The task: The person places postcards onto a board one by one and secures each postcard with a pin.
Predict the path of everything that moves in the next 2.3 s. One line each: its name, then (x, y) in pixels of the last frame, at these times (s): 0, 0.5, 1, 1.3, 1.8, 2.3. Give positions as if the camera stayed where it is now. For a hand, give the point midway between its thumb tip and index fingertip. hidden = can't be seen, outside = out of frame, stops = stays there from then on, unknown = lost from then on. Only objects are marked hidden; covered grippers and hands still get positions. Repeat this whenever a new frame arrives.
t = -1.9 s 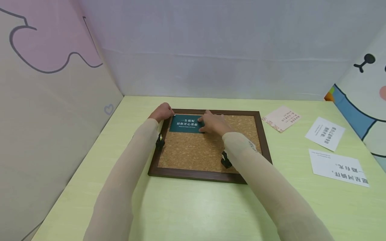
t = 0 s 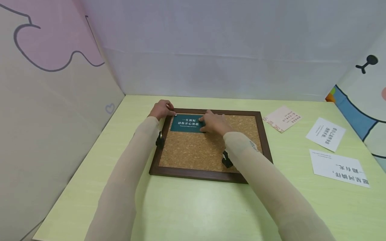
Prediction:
right hand: (198, 125) (198, 125) (198, 125) (198, 124) (199, 124) (226, 116)

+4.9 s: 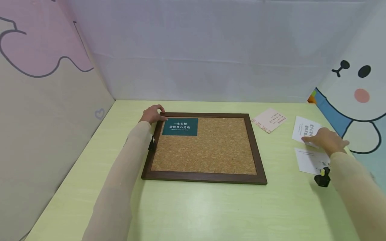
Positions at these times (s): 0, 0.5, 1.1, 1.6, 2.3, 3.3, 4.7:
white postcard with two lines of dark text: (308, 131) (304, 130) (304, 131) (304, 131) (305, 131) (312, 124) (312, 118)
right hand: (312, 140) (312, 139) (314, 140) (313, 143) (315, 143) (334, 132) (336, 123)

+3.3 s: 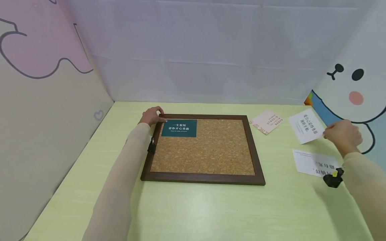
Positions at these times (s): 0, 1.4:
right hand: (329, 133) (330, 124)

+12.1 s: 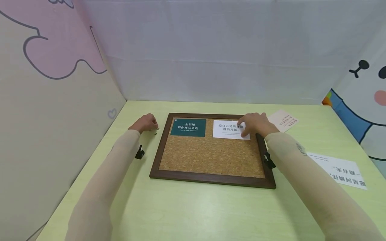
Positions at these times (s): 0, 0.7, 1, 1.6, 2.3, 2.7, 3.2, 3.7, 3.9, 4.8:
small metal pushpin: hidden hidden hidden hidden hidden (158, 124) (160, 120) (164, 120) (171, 118) (202, 118)
left hand: (155, 128) (156, 129) (156, 130) (155, 131) (154, 129) (156, 124) (158, 119) (162, 119) (168, 119) (199, 117)

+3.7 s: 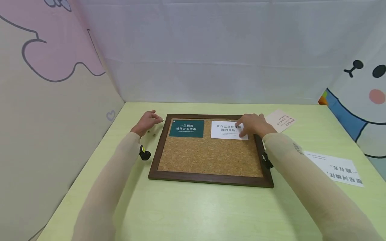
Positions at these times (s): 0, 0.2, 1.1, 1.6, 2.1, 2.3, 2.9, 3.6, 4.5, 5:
small metal pushpin: (163, 121) (169, 119) (200, 119) (212, 120) stops
left hand: (160, 120) (166, 120) (198, 118) (208, 121) (210, 122) (210, 122) (210, 120) stops

